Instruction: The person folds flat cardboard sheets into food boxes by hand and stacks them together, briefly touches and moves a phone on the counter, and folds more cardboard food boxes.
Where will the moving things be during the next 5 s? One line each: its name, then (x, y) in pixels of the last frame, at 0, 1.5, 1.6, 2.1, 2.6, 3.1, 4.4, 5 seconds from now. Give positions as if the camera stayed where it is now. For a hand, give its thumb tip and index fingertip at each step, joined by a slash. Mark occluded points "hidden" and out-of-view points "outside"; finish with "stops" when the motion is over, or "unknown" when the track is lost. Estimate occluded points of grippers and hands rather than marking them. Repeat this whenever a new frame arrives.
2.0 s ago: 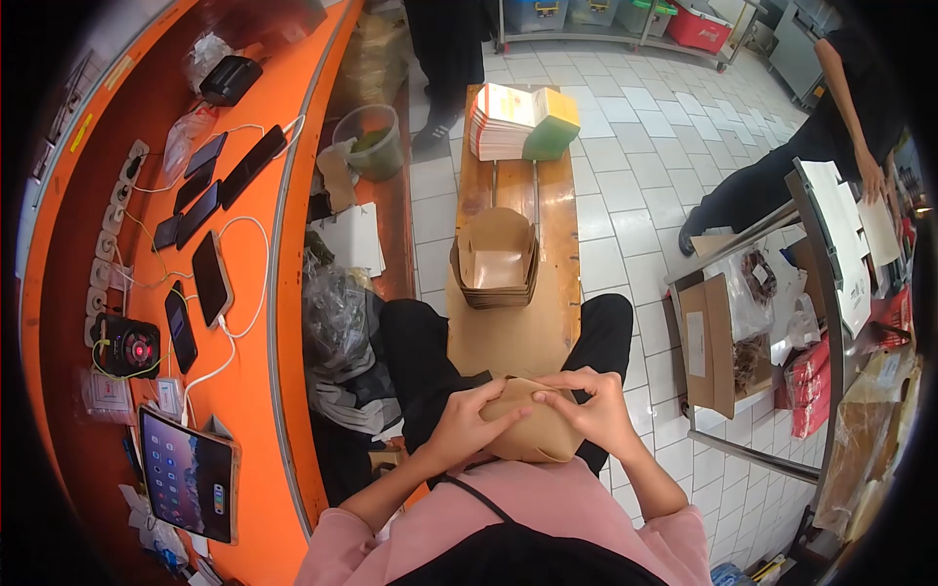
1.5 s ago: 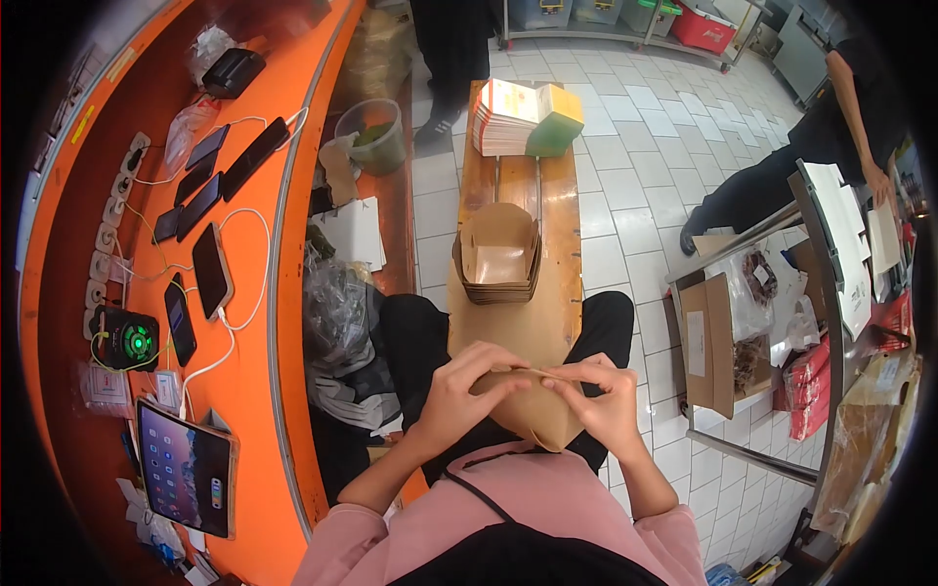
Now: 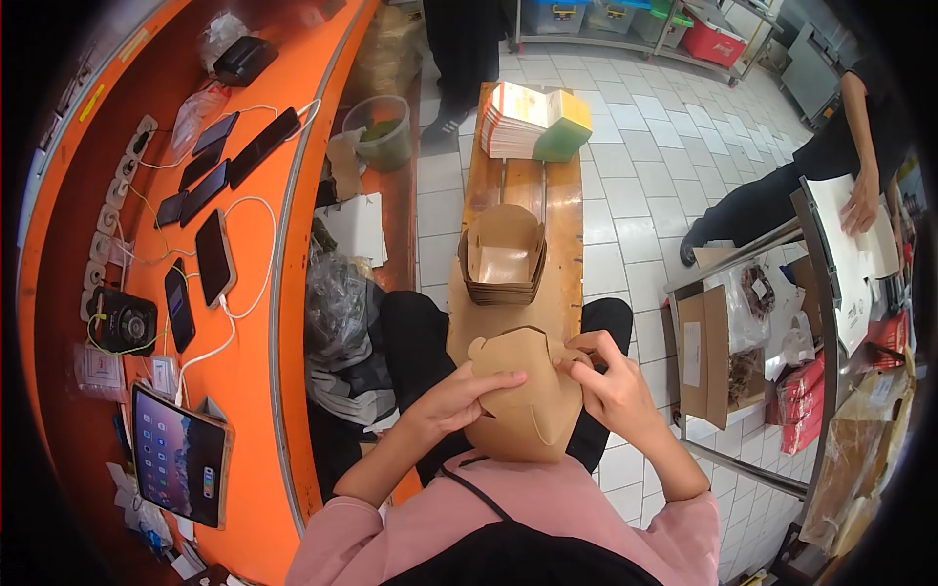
brown cardboard food box: (522, 396) (558, 337) (562, 334) (563, 309) (559, 315) (503, 322) (510, 245) (505, 243)
left hand: (521, 373)/(530, 354) (511, 392)/(494, 310) (513, 398)/(506, 319) (532, 383)/(491, 274) (525, 394)/(488, 279) (480, 380)/(465, 296) (468, 252)/(465, 230) (461, 258)/(458, 223)
right hand: (581, 371)/(559, 365) (557, 408)/(584, 332) (558, 391)/(588, 321) (529, 379)/(554, 341) (526, 388)/(547, 348) (580, 387)/(634, 259) (496, 270)/(523, 212) (486, 229)/(486, 197)

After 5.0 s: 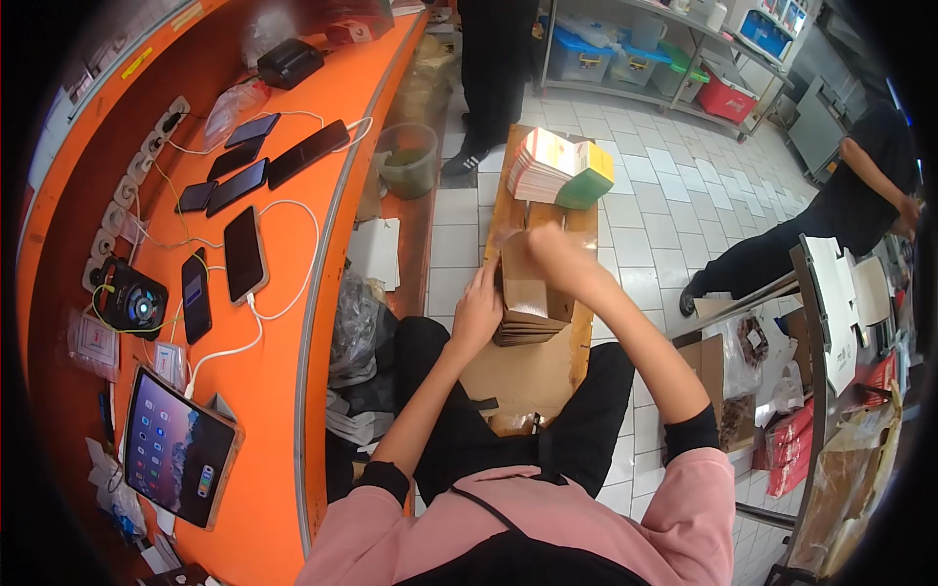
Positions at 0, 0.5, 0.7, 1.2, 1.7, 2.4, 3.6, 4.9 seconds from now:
brown cardboard food box: (533, 281) (530, 279) (531, 278) (528, 278) (529, 281) (532, 283) (552, 190) (552, 190)
stack of nested brown cardboard boxes: (528, 328) (528, 328) (528, 328) (528, 328) (528, 328) (532, 319) (546, 226) (546, 226)
die-cut brown cardboard box sheet: (519, 375) (519, 375) (519, 375) (519, 375) (519, 375) (519, 375) (533, 339) (551, 351)
left hand: (494, 291)/(495, 257) (496, 286)/(495, 266) (496, 284)/(496, 263) (502, 277)/(499, 261) (507, 285)/(503, 260) (501, 307)/(489, 291) (493, 306)/(488, 306) (490, 337)/(520, 329)
right hand: (526, 266)/(528, 236) (529, 317)/(511, 312) (528, 313)/(508, 292) (517, 304)/(516, 302) (547, 306)/(542, 303) (563, 300)/(569, 292) (569, 356)/(587, 343) (548, 354)/(561, 311)

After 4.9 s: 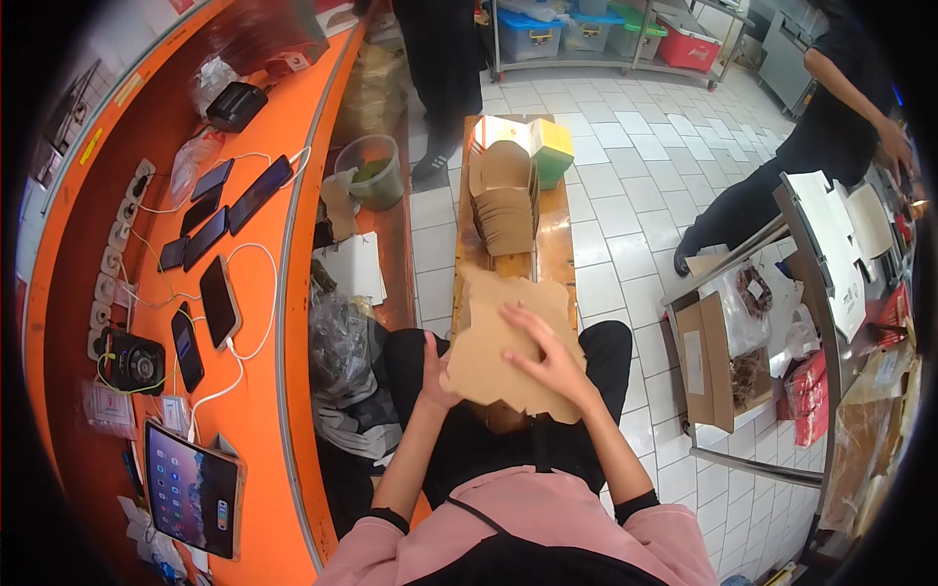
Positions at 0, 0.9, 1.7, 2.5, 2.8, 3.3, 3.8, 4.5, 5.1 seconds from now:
die-cut brown cardboard box sheet: (511, 347) (525, 426) (500, 416) (508, 394) (493, 377) (498, 380) (532, 341) (513, 360) (496, 336)
left hand: (452, 342)/(484, 328) (499, 400)/(487, 389) (498, 407)/(490, 384) (498, 359)/(503, 344) (483, 347)/(491, 335) (488, 357)/(503, 346) (513, 376)/(516, 357) (488, 343)/(509, 337) (471, 361)/(483, 341)
right hand: (511, 350)/(518, 304) (538, 408)/(540, 396) (558, 361)/(558, 357) (556, 360)/(534, 350) (540, 349)/(528, 342) (539, 345)/(532, 332) (528, 373)/(523, 333) (534, 401)/(541, 382) (539, 356)/(557, 355)

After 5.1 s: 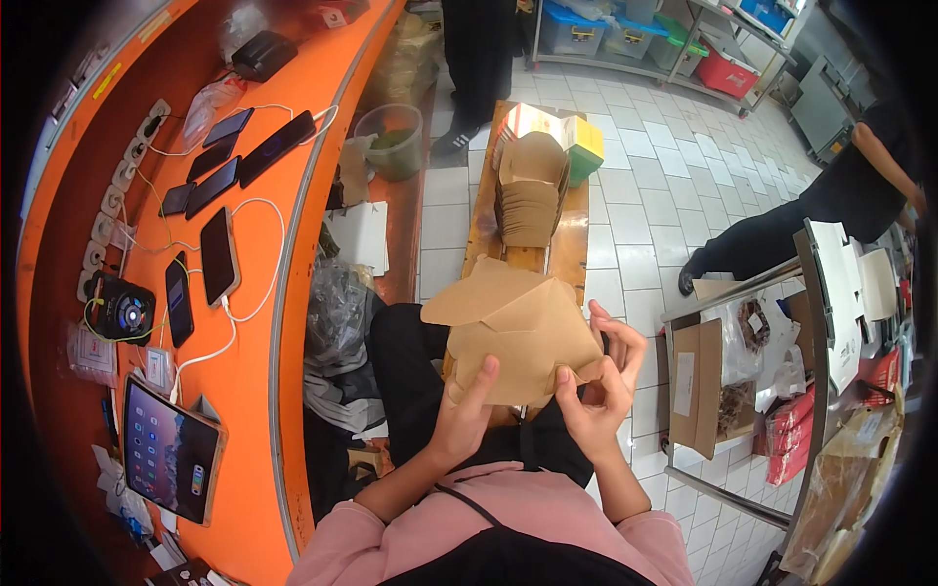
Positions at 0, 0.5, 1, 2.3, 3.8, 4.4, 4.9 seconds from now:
die-cut brown cardboard box sheet: (517, 337) (517, 346) (533, 356) (513, 433) (524, 360) (518, 396) (503, 388)
left hand: (487, 360)/(500, 339) (499, 356)/(514, 338) (528, 408)/(527, 359) (515, 406)/(512, 402) (510, 359)/(514, 344) (512, 361)/(516, 351) (494, 366)/(503, 353)
right hand: (560, 365)/(576, 366) (553, 377)/(589, 334) (557, 357)/(585, 295) (526, 406)/(528, 394) (578, 350)/(577, 323) (560, 374)/(544, 367) (551, 365)/(549, 334)

